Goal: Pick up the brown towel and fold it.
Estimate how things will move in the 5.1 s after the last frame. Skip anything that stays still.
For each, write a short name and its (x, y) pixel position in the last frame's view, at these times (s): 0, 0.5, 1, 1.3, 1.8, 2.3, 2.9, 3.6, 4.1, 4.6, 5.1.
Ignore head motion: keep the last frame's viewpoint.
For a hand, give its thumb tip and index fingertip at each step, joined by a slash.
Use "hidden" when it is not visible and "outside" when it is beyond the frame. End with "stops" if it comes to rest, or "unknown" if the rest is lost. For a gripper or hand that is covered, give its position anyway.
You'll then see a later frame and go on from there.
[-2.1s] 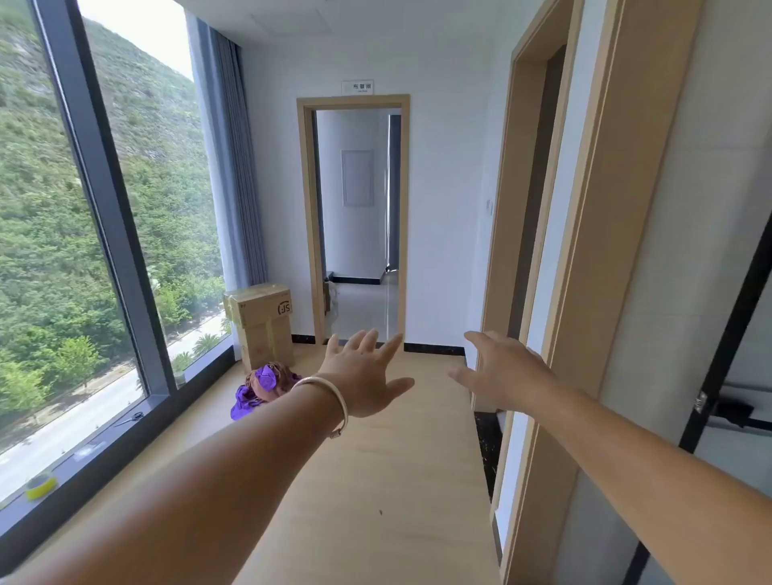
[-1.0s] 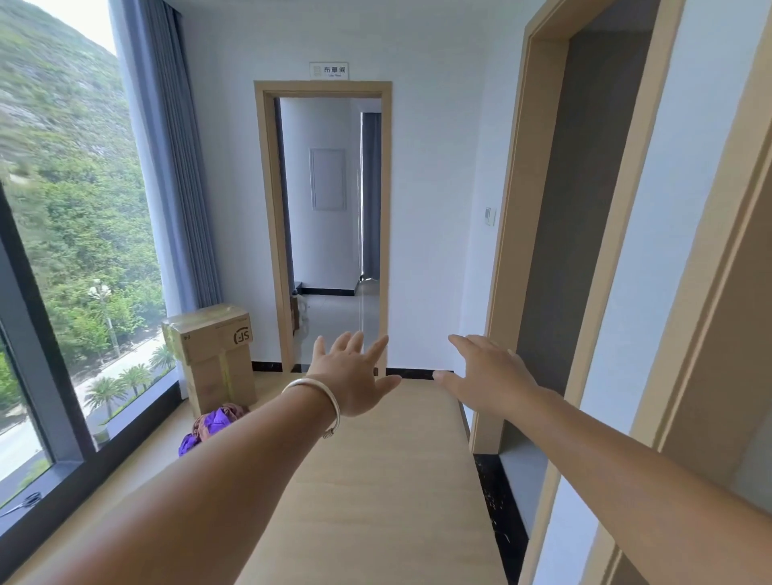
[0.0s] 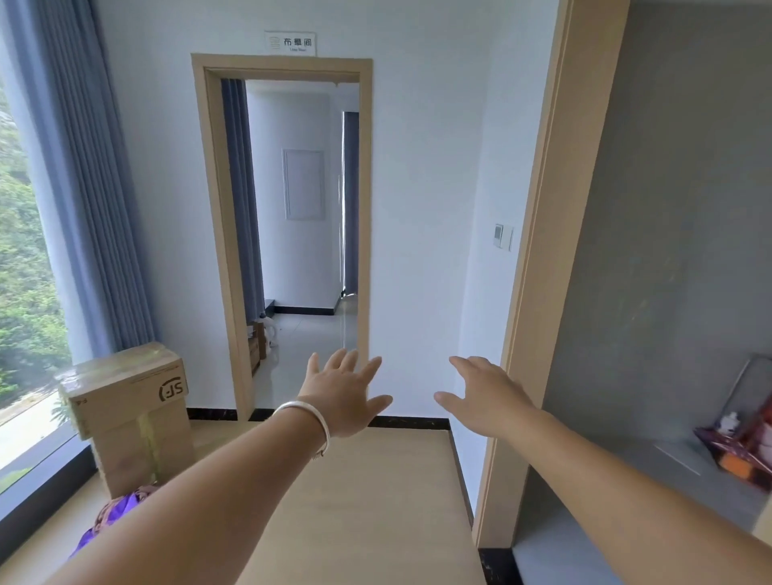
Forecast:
left hand: (388, 393)/(379, 351) (390, 331)/(382, 307) (404, 295)/(397, 278) (392, 286)/(385, 273) (319, 265)/(311, 257) (234, 279)/(220, 271) (146, 317)/(121, 313) (138, 415)/(114, 422) (171, 487)/(157, 494) (170, 508)/(156, 520) (140, 501)/(139, 504)
right hand: (438, 388)/(453, 352) (421, 327)/(432, 307) (424, 290)/(429, 277) (407, 283)/(412, 272) (334, 261)/(336, 251) (247, 271)/(242, 261) (158, 303)/(141, 297) (149, 394)/(128, 393) (177, 467)/(157, 471) (158, 494)/(151, 502) (144, 469)/(146, 471)

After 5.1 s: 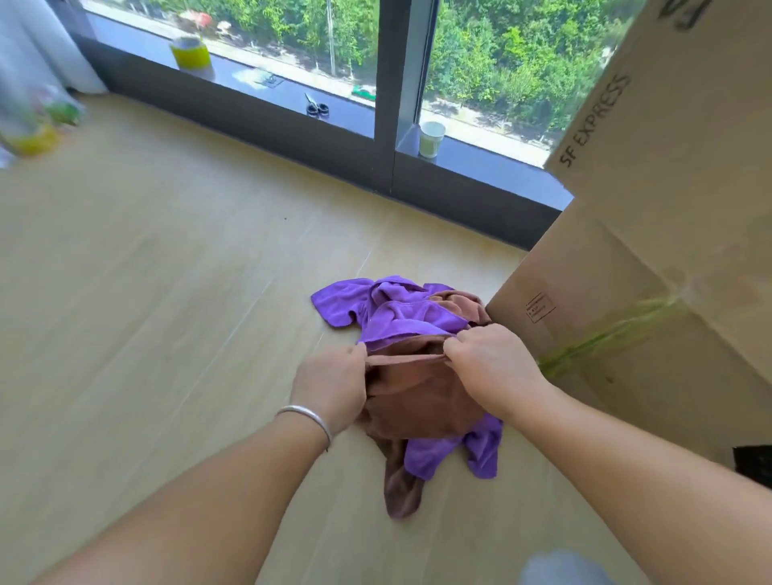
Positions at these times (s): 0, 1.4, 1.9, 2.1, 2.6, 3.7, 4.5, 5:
brown towel: (413, 392) outside (112, 554) (112, 554) (112, 554) outside outside hidden
right hand: (455, 352)/(456, 358) outside outside outside outside outside outside unknown

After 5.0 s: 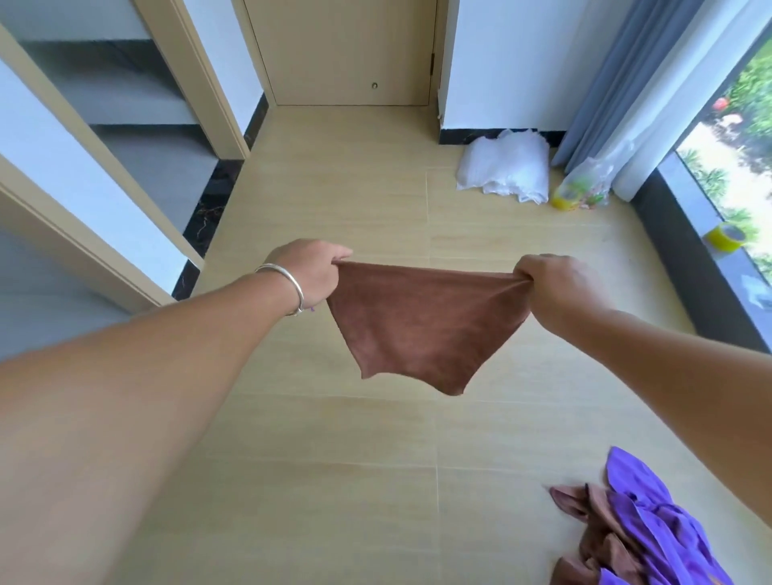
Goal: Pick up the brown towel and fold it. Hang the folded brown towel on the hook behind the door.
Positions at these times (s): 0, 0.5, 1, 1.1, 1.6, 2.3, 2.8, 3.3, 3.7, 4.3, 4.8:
brown towel: (425, 323) (412, 396) (409, 496) (410, 503) (414, 495) (412, 438) (412, 438) (412, 438) (411, 434) (424, 474) (383, 324)
left hand: (326, 262)/(352, 247) (319, 438)/(349, 415) (337, 574)/(360, 560) (339, 572)/(359, 562) (361, 444)/(361, 444) (391, 477)/(389, 453) (384, 423)/(384, 401) (379, 496)/(380, 471) (380, 479)/(375, 471) (354, 443)/(360, 425) (217, 240)/(250, 220)
right hand: (541, 286)/(518, 283) (521, 447)/(503, 444) outside/(487, 576) (498, 576)/(483, 567) (466, 446)/(466, 442) (438, 478)/(436, 460) (432, 424)/(430, 404) (447, 494)/(443, 466) (453, 480)/(451, 468) (480, 457)/(482, 446) (546, 242)/(543, 242)

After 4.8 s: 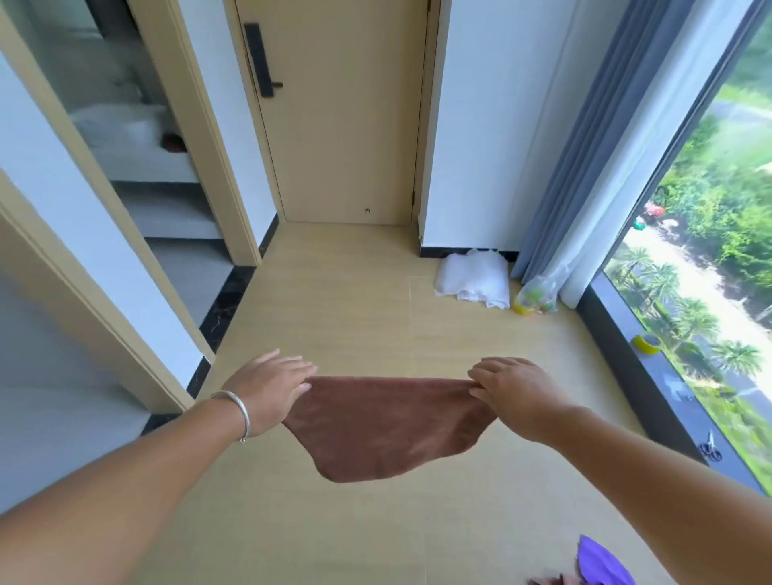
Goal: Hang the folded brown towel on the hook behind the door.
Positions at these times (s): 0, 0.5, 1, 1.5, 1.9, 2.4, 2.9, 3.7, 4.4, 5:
brown towel: (388, 422) (360, 260) (292, 188) (295, 92) (296, 75) (287, 46) (282, 31) (264, 15) outside outside
left hand: (307, 378)/(319, 363) (197, 133)/(198, 158) (119, 50)/(125, 84) outside outside outside outside outside outside outside
right hand: (468, 385)/(471, 380) (480, 119)/(470, 138) (379, 31)/(387, 63) outside outside outside outside outside outside outside

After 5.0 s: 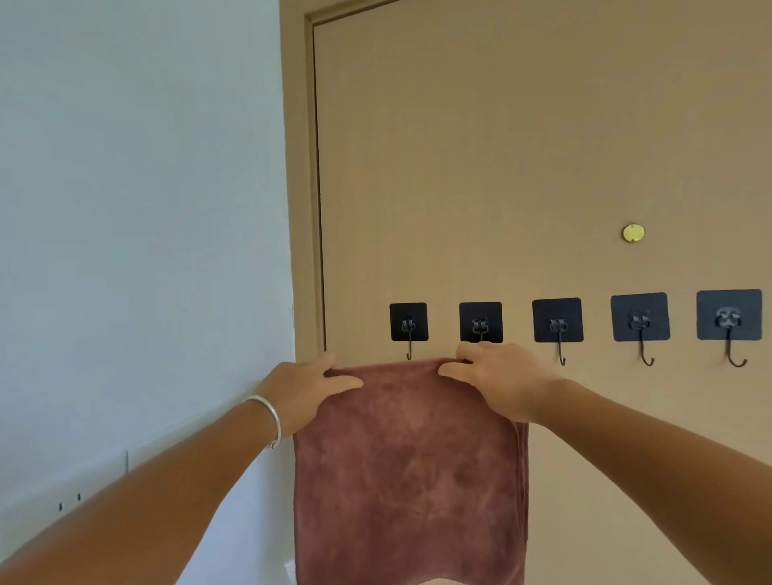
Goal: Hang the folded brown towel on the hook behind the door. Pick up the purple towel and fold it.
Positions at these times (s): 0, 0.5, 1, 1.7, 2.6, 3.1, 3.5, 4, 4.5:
brown towel: (410, 476) (409, 426) (407, 436) (404, 401) hidden hidden hidden hidden hidden
left hand: (337, 398)/(361, 387) (359, 366)/(386, 341) (382, 419)/(385, 417) (608, 368)/(625, 343) unknown
right hand: (473, 379)/(433, 363) (454, 369)/(444, 352) (437, 419)/(422, 387) (703, 394)/(680, 363) unknown

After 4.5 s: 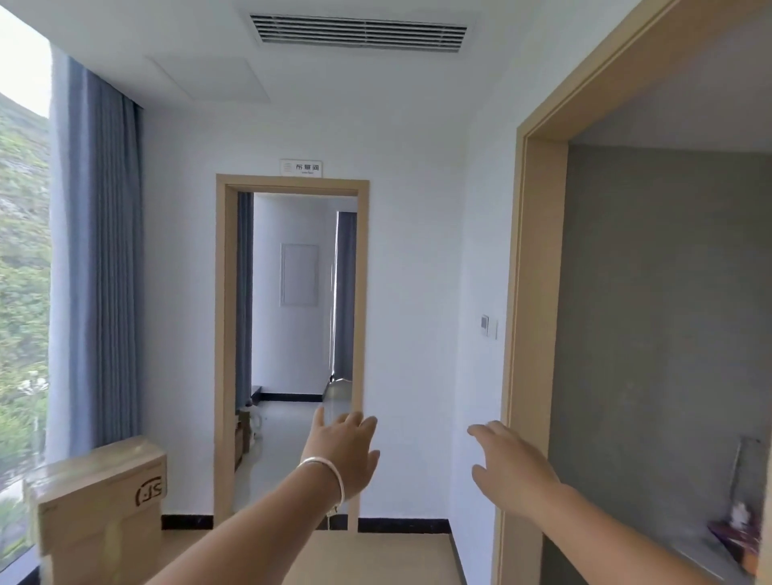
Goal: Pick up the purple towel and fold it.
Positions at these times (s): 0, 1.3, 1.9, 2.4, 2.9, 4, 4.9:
left hand: (377, 449)/(372, 422) (404, 358)/(402, 349) (379, 339)/(378, 332) (320, 337)/(314, 332) (242, 346)/(232, 340) (104, 477)/(82, 484) outside
right hand: (480, 458)/(468, 422) (444, 360)/(441, 348) (411, 338)/(409, 328) (353, 331)/(347, 324) (271, 339)/(261, 331) (127, 455)/(107, 459) outside

